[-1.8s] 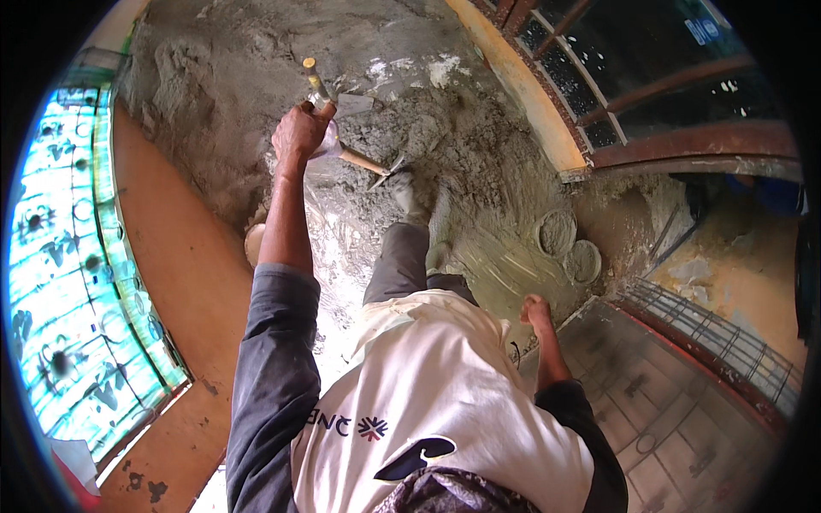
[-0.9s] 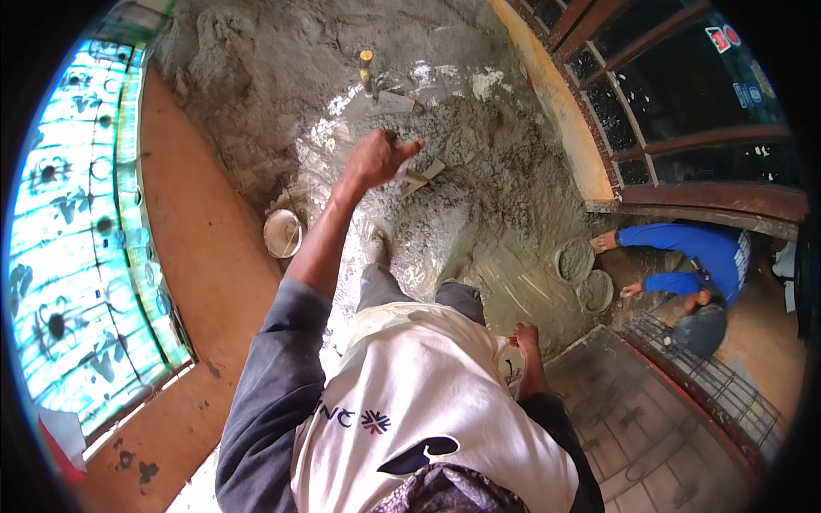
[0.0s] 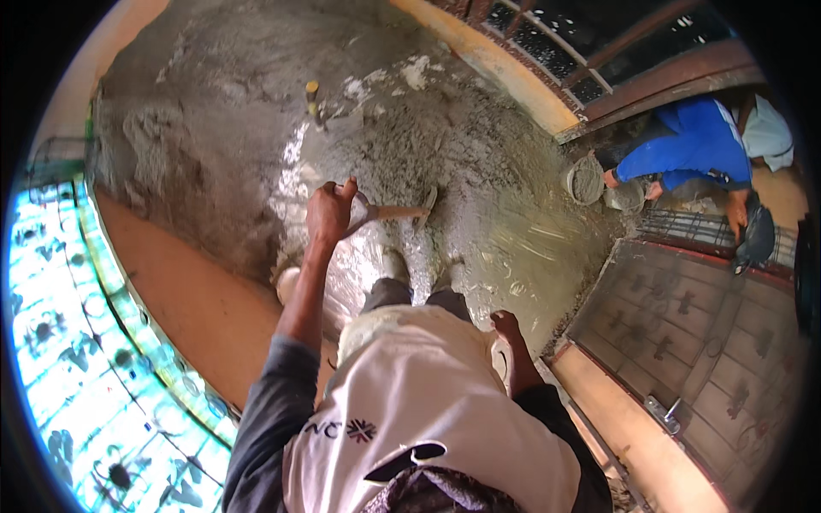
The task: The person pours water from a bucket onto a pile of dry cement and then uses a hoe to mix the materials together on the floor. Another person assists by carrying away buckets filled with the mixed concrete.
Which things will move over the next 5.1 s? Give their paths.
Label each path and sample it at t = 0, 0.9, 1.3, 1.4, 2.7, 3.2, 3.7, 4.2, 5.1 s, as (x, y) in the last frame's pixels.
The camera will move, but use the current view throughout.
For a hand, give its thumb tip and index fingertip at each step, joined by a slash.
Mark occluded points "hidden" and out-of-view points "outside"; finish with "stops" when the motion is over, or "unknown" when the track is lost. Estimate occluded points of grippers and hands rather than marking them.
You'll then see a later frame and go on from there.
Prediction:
wooden shovel with purple D-grip: (387, 213) (476, 210) (480, 207) (488, 207) (439, 218) (457, 183) (475, 147) (440, 153) (500, 191)
left hand: (353, 175)/(340, 192) (456, 161)/(432, 174) (469, 158)/(444, 167) (470, 146)/(446, 156) (467, 254)/(454, 235) (427, 203)/(416, 195) (431, 109)/(424, 112) (385, 139)/(376, 146) (510, 211)/(490, 204)
right hand: (490, 314)/(490, 316) (523, 313)/(522, 312) (524, 314)/(522, 314) (530, 318)/(527, 317) (432, 256)/(441, 238) (448, 189)/(430, 197) (463, 283)/(462, 281) (507, 304)/(503, 306) (499, 208)/(485, 213)

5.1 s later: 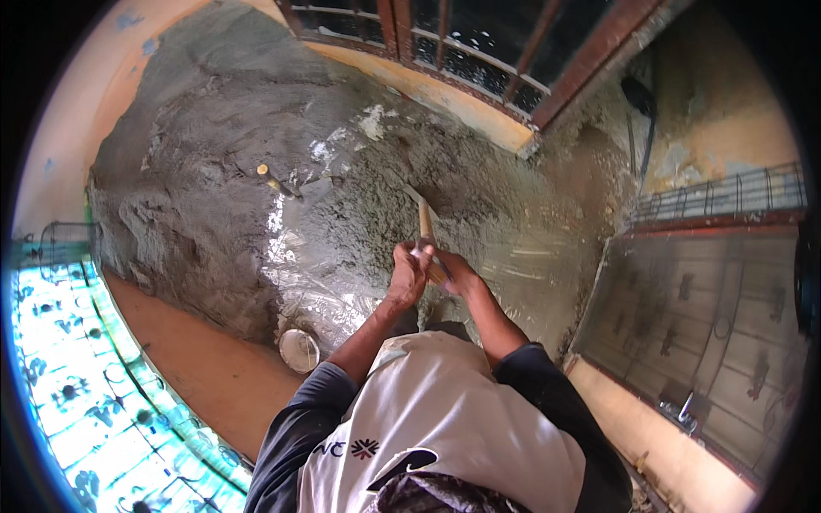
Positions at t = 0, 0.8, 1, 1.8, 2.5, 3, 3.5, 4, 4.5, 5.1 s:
wooden shovel with purple D-grip: (426, 231) (401, 237) (390, 259) (517, 245) (569, 224) (569, 212) (560, 203) (554, 206) (545, 199) (547, 178)
left hand: (432, 250)/(416, 247) (412, 239)/(429, 253) (372, 219)/(377, 224) (471, 230)/(469, 235) (556, 234)/(554, 237) (557, 215)/(557, 216) (536, 199)/(534, 199) (520, 194)/(521, 200) (529, 203)/(529, 204) (522, 172)/(521, 174)
right hand: (432, 247)/(423, 254) (435, 310)/(434, 313) (436, 321)/(430, 317) (627, 264)/(619, 269) (654, 261)/(648, 271) (639, 231)/(634, 239) (620, 219)/(615, 225) (614, 244)/(610, 241) (617, 222)/(612, 228) (599, 202)/(599, 205)

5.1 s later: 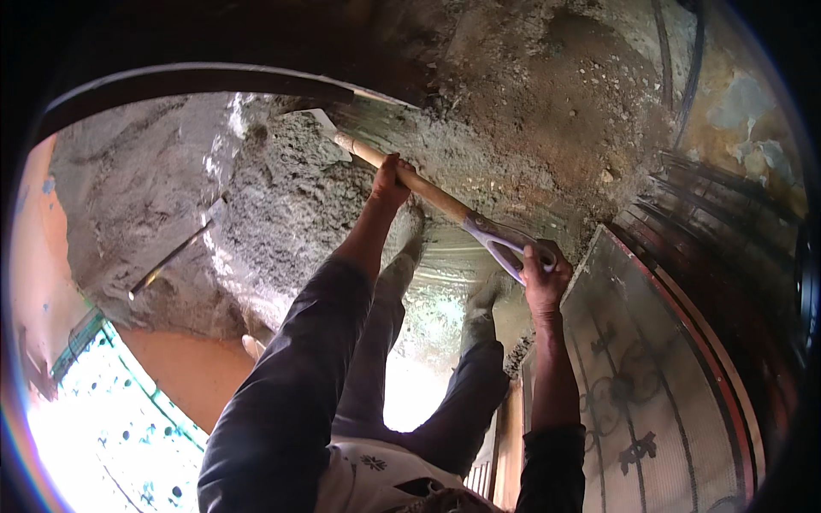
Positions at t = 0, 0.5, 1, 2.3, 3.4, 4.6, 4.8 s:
wooden shovel with purple D-grip: (418, 185) (339, 287) (454, 233) (377, 235) (275, 175) (493, 230) (453, 236)
left hand: (397, 155)/(395, 161) (305, 245)/(308, 257) (476, 228)/(473, 232) (393, 214)/(392, 216) (290, 159)/(291, 170) (493, 202)/(496, 205) (455, 208)/(454, 212)
right hand: (524, 255)/(527, 256) (465, 387)/(488, 375) (573, 368)/(560, 370) (501, 351)/(511, 352) (335, 233)/(353, 215) (618, 261)/(610, 281) (571, 258)/(571, 278)

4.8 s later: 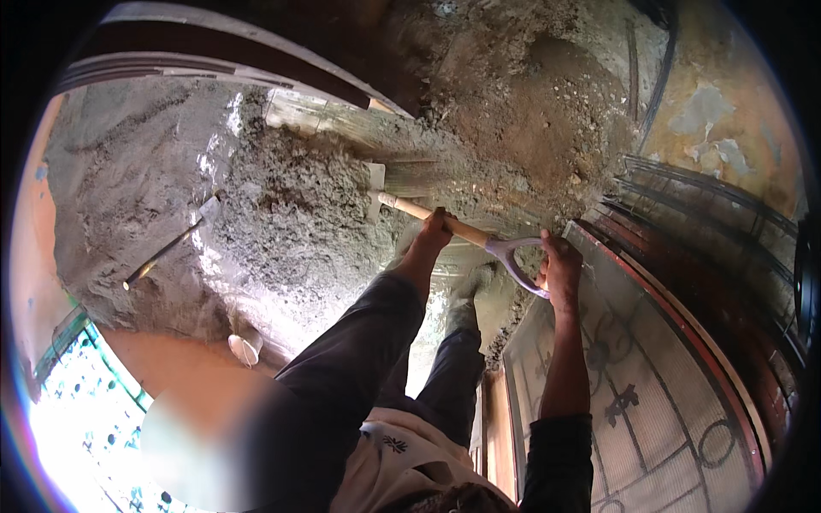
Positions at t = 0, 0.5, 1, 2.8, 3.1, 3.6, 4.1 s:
wooden shovel with purple D-grip: (446, 224) (357, 298) (456, 283) (214, 343) (199, 317) (148, 250) (160, 193)
left hand: (443, 205)/(443, 208) (344, 264)/(344, 272) (473, 262)/(474, 263) (243, 319)/(252, 321) (242, 295)/(252, 293) (185, 229)/(197, 221) (178, 228)/(183, 213)
right hand: (546, 233)/(547, 249) (438, 376)/(442, 366) (577, 366)/(572, 371) (244, 403)/(241, 395) (240, 403)/(236, 392) (165, 330)/(154, 320) (178, 217)/(178, 207)

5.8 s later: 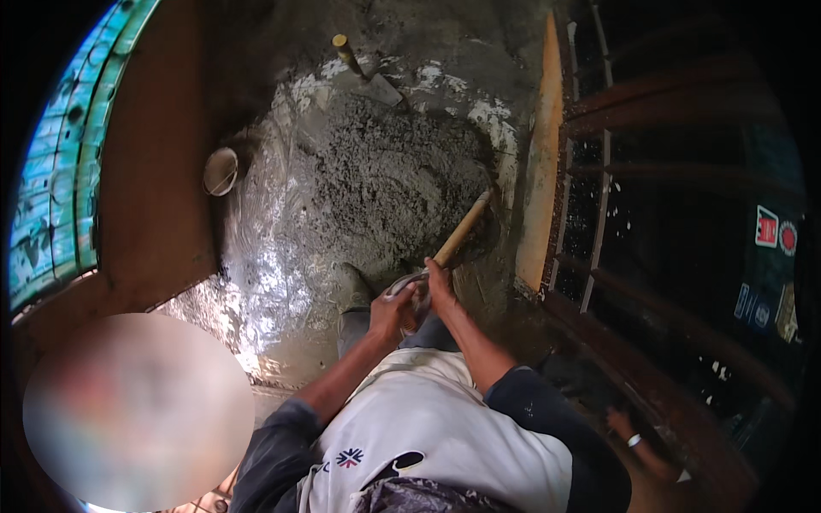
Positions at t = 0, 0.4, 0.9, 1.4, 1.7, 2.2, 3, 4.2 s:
wooden shovel with purple D-grip: (455, 239) (362, 253) (368, 228) (387, 272) (362, 240) (394, 312) (302, 291) (319, 285)
left hand: (408, 286)/(410, 292) (323, 316)/(332, 319) (338, 259)/(347, 267) (329, 330)/(341, 334) (264, 321)/(267, 325) (278, 350)/(279, 352) (215, 316)/(216, 319) (241, 245)/(245, 244)
right hand: (425, 258)/(421, 269) (360, 264)/(352, 276) (365, 226)/(366, 242) (393, 285)/(392, 296) (362, 254)/(367, 266) (392, 336)/(398, 337) (298, 315)/(305, 318) (303, 298)/(303, 308)

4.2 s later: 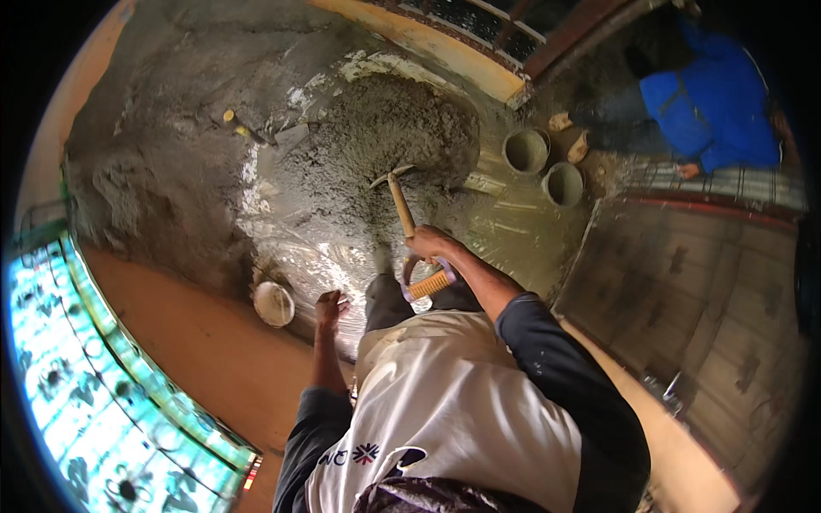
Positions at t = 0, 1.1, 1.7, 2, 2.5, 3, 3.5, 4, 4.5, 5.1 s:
wooden shovel with purple D-grip: (405, 218) (438, 304) (483, 336) (479, 312) (455, 288) (445, 289) (513, 252) (506, 245) (469, 317) (446, 269)
left hand: (336, 290)/(338, 290) (420, 243)/(426, 247) (483, 321)/(479, 322) (479, 297)/(478, 299) (453, 268)/(450, 269) (450, 277)/(447, 277) (519, 232)/(518, 233) (517, 222)/(512, 225) (472, 311)/(471, 311) (450, 263)/(446, 262)
right hand: (409, 240)/(419, 248) (476, 388)/(462, 373) (509, 435)/(498, 436) (517, 401)/(521, 397) (493, 368)/(495, 363) (469, 397)/(457, 396) (487, 346)/(483, 350) (462, 335)/(468, 336) (494, 408)/(483, 408) (489, 359)/(479, 361)

